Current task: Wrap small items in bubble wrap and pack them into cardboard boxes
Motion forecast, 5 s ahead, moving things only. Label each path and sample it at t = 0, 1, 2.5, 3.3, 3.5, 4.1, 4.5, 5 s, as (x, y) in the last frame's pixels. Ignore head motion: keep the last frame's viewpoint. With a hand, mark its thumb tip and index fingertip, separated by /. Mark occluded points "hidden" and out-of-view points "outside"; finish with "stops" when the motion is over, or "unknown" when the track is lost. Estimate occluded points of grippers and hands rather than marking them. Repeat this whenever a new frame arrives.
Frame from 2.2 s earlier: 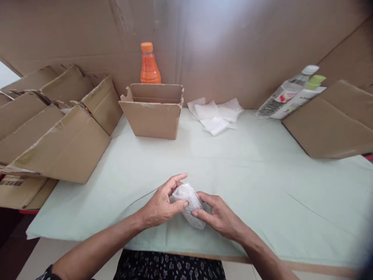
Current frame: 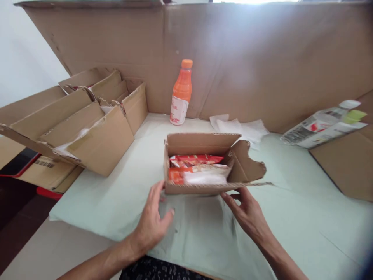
small cardboard box with red snack packets: (204, 166) (150, 107) (144, 109) stops
cardboard box with white product carton: (350, 163) (350, 163) outside (257, 167) (218, 141) (189, 120) stops
bubble wrap piece: (204, 178) (157, 103) hidden hidden hidden hidden hidden hidden
bubble wrap piece: (239, 131) (239, 131) (239, 131) (239, 131) (239, 131) (239, 131) (239, 133) (216, 177)
left hand: (168, 207)/(163, 180) (161, 144)/(152, 131) (230, 243)/(242, 234) (198, 172)/(197, 160) (180, 152)/(179, 145) (168, 141)/(163, 131) (168, 141)/(163, 131) (167, 147)/(162, 133)
right hand: (220, 190)/(223, 188) (158, 138)/(159, 129) outside (282, 187)/(257, 179) (244, 152)/(224, 148) (243, 143)/(244, 136) (237, 136)/(232, 131) (250, 202)/(238, 194)

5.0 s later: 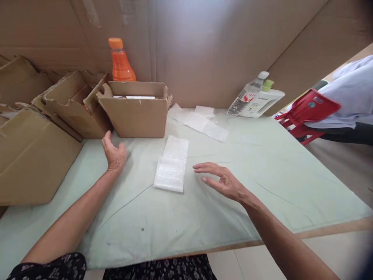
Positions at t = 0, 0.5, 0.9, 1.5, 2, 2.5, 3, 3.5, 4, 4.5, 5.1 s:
cardboard box with white product carton: (137, 110) (137, 110) (137, 110) (137, 110) (137, 110) (137, 110) (137, 110) (137, 110) (137, 110) (137, 144) (123, 163)
bubble wrap piece: (172, 163) (171, 165) (169, 192) (171, 183) (170, 188) (172, 193) (173, 202) (163, 209) (181, 191) (239, 167) (171, 133)
left hand: (123, 145)/(113, 132) (170, 149)/(171, 143) (158, 186)/(166, 169) (155, 200)/(160, 182) (155, 209)/(161, 192) (161, 209)/(167, 192) (161, 209)/(167, 190) (158, 207)/(151, 182) (131, 125)/(133, 108) (113, 160)/(123, 162) (112, 187)/(124, 188)
right hand: (201, 177)/(192, 173) (175, 189)/(171, 190) (172, 238)/(169, 239) (177, 221)/(173, 211) (180, 216)/(176, 205) (180, 217)/(175, 205) (184, 212)/(180, 201) (175, 212)/(171, 204) (182, 190)/(181, 190) (235, 168)/(237, 156) (173, 135)/(178, 130)

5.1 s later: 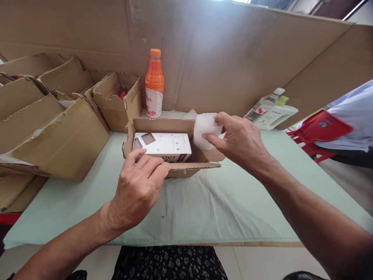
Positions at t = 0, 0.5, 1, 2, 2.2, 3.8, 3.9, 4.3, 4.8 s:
cardboard box with white product carton: (167, 149) (164, 149) (167, 149) (128, 152) (99, 144) (94, 139) stops
bubble wrap piece: (206, 131) (198, 135) (194, 141) (148, 125) (114, 118) (134, 107) (140, 110) (200, 110) (197, 112)
left hand: (159, 167)/(168, 170) (160, 167)/(166, 171) (152, 174)/(163, 169) (126, 201)/(105, 182) (117, 195)/(93, 178) (118, 84)/(117, 86) (127, 86)/(126, 90) (119, 91)/(123, 92) unknown
right hand: (206, 133)/(212, 129) (200, 139)/(205, 134) (202, 138)/(202, 139) (162, 147)/(159, 139) (134, 143)/(133, 129) (143, 125)/(154, 96) (146, 120)/(154, 92) (194, 114)/(194, 115) (183, 133)/(181, 128)

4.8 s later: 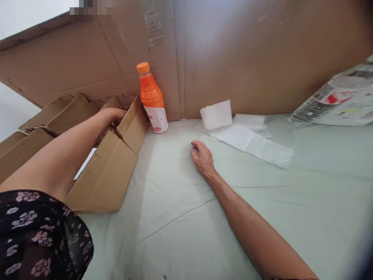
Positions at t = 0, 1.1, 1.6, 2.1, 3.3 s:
bubble wrap piece: hidden hidden hidden (78, 90) (179, 126)
right hand: (192, 151)/(189, 144) (191, 127)/(194, 119) (191, 128)/(194, 119) (193, 125)/(201, 113) (186, 145)/(187, 141)

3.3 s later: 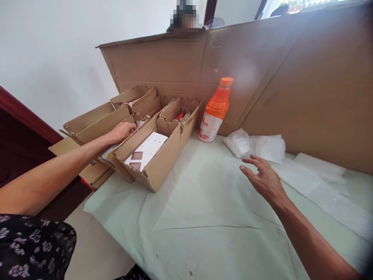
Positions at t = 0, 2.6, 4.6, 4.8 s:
bubble wrap piece: (119, 142) (262, 150) stops
bubble wrap piece: hidden hidden (222, 154) (288, 196)
right hand: (241, 165)/(240, 161) (296, 184)/(303, 174) (274, 177)/(267, 162) (278, 205)/(260, 186)

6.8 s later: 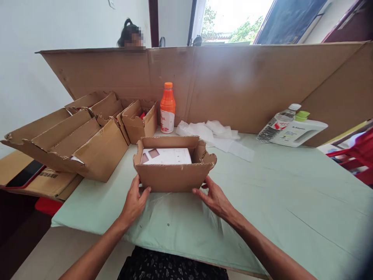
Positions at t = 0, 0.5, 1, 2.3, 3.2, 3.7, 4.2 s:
cardboard box with white product carton: (172, 165) (171, 131) (171, 131) (169, 128) stops
left hand: (148, 186)/(145, 173) (157, 152)/(151, 143) (155, 151)/(150, 141) (175, 202)/(175, 190) (175, 206)/(176, 193) (199, 201)/(203, 192) (207, 226)/(212, 227)
right hand: (192, 188)/(192, 177) (187, 154)/(188, 145) (185, 150)/(186, 145) (193, 187)/(193, 177) (195, 188)/(194, 178) (213, 230)/(202, 217) (206, 147)/(203, 139)

